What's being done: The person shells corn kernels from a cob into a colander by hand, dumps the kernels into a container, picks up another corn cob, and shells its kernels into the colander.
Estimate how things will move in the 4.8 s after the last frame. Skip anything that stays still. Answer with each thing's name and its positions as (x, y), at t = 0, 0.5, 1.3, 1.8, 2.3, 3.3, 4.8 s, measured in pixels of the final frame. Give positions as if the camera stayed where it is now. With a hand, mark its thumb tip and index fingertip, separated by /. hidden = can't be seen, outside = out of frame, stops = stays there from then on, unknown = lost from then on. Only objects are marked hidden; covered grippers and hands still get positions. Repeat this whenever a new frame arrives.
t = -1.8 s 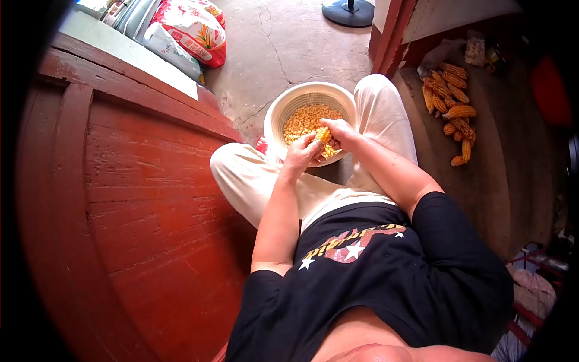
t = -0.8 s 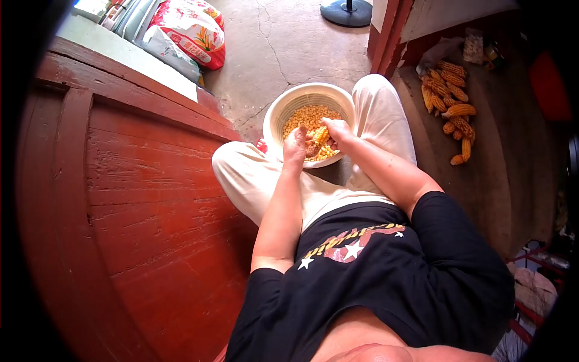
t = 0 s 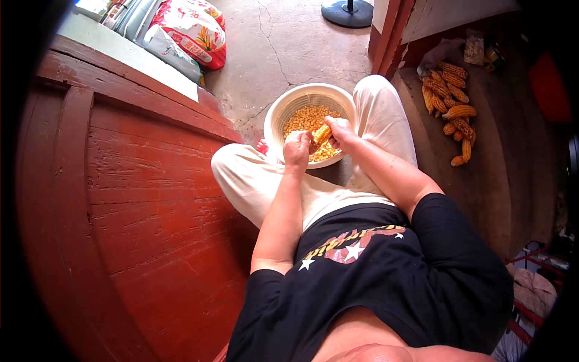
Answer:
small corn cob: (320, 136) (321, 136) (320, 130) (314, 123) (319, 142) (321, 163) (319, 167)
left hand: (313, 138)/(310, 137) (318, 145)/(313, 140) (315, 140)/(309, 136) (307, 130)/(296, 121) (310, 134)/(315, 137) (314, 156)/(318, 157) (308, 152)/(314, 163)
right hand: (326, 117)/(326, 129) (328, 117)/(327, 128) (328, 114)/(328, 122) (321, 104)/(322, 112) (314, 121)/(318, 133) (316, 140)/(319, 152) (316, 146)/(318, 156)

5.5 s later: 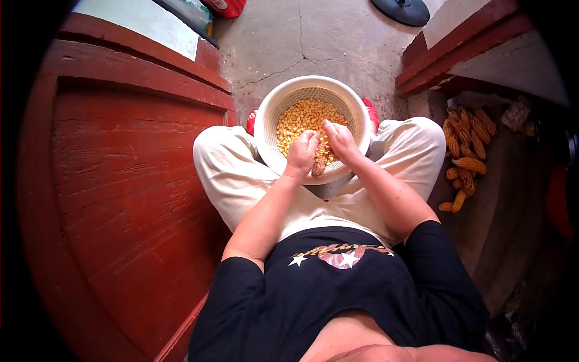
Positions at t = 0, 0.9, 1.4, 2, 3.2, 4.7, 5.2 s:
small corn cob: (322, 155) (324, 152) (328, 143) (348, 108) (461, 177) (425, 171) (425, 171)
large yellow corn cob: (470, 165) (470, 165) (470, 165) (470, 165) (470, 165) (338, 102) (295, 115)
white plastic colander: (313, 129) (313, 129) (313, 129) (309, 128) (284, 108) (293, 102) (293, 102)
left hand: (316, 135)/(314, 138) (324, 143)/(323, 142) (304, 139)/(302, 137) (270, 142)/(269, 142) (249, 139)/(250, 130) (323, 113)/(340, 82) (299, 133)/(287, 110)
right hand: (325, 122)/(323, 132) (329, 118)/(327, 130) (333, 112)/(329, 124) (374, 90)/(365, 97) (458, 173)/(459, 174) (373, 92)/(358, 108) (311, 95)/(305, 94)

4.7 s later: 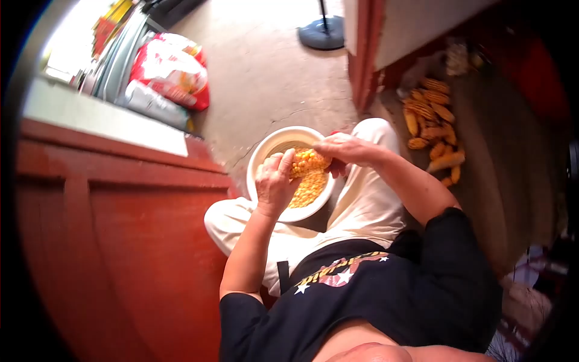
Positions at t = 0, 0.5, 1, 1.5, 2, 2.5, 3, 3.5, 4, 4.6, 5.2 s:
large yellow corn cob: (308, 162) (291, 184) (296, 187) (293, 193) (287, 179) (284, 179) (294, 174) stops
left hand: (298, 176)/(294, 151) (296, 196)/(283, 182) (294, 200)/(280, 182) (298, 196)/(295, 188) (291, 190)/(279, 182) (286, 189)/(273, 182) (295, 193)/(276, 181) (297, 195)/(273, 182) stops
right hand: (314, 146)/(318, 161) (288, 166)/(287, 166) (289, 162)/(297, 175) (284, 160)/(289, 168) (281, 156)/(282, 167) (275, 162)/(273, 163) (277, 163)/(279, 169) (277, 164)/(283, 168) (275, 169)/(279, 171) (280, 157)/(283, 166) (277, 167)/(282, 168)

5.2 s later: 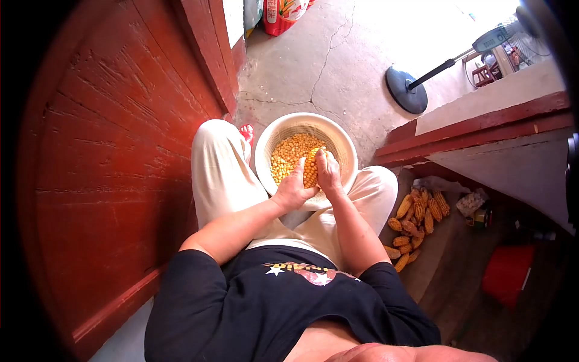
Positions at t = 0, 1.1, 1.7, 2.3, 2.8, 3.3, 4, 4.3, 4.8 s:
left hand: (318, 188)/(301, 155) (315, 186)/(299, 154) (317, 184)/(302, 157) (313, 193)/(301, 160) (311, 193)/(303, 161) (313, 190)/(303, 155) (311, 189)/(301, 156) (312, 191)/(303, 158) (308, 195)/(305, 160)

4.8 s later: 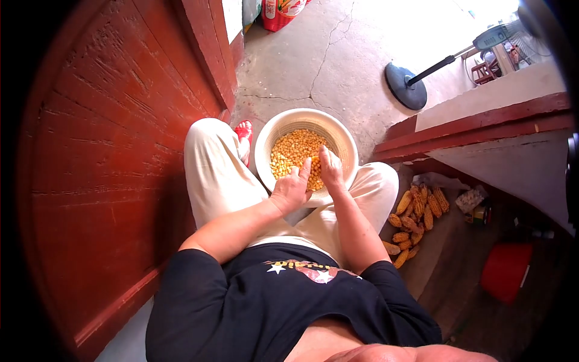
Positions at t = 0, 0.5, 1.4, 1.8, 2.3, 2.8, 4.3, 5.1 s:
right hand: (323, 148)/(318, 153) (314, 157)/(317, 150) (313, 154)/(314, 156) (321, 154)/(314, 154) (318, 154)/(317, 155) (314, 157)/(314, 154) (316, 154)/(308, 154) (309, 148)/(303, 149)

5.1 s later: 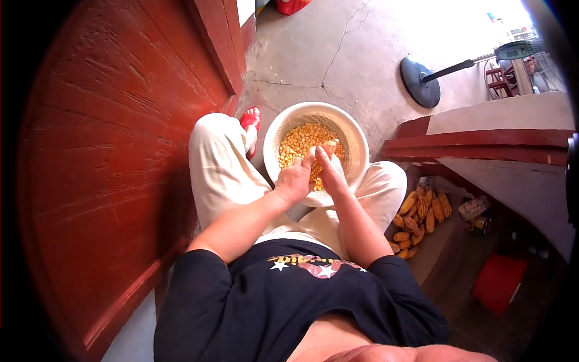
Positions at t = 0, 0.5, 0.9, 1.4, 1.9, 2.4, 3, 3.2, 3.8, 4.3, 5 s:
large yellow corn cob: (318, 163) (314, 158) (315, 159) (318, 159) (320, 162) (324, 165) (330, 164) (328, 168) (322, 169) (321, 171) (328, 157)
left hand: (312, 183)/(309, 148) (314, 179)/(306, 142) (316, 178)/(309, 144) (322, 178)/(311, 147) (319, 182)/(308, 148) (329, 188)/(321, 156) (326, 184)/(323, 149) (329, 190)/(324, 155) (330, 193)/(322, 163) (318, 193)/(320, 159) (322, 155)/(316, 132)
right hand: (321, 148)/(315, 148) (322, 150)/(314, 149) (323, 150)/(316, 149) (321, 150)/(315, 149) (322, 154)/(317, 155) (335, 160)/(325, 162) (340, 159)/(327, 159) (334, 157)/(328, 158) (325, 157)/(322, 156) (324, 162)/(325, 157) (329, 187)/(329, 184)

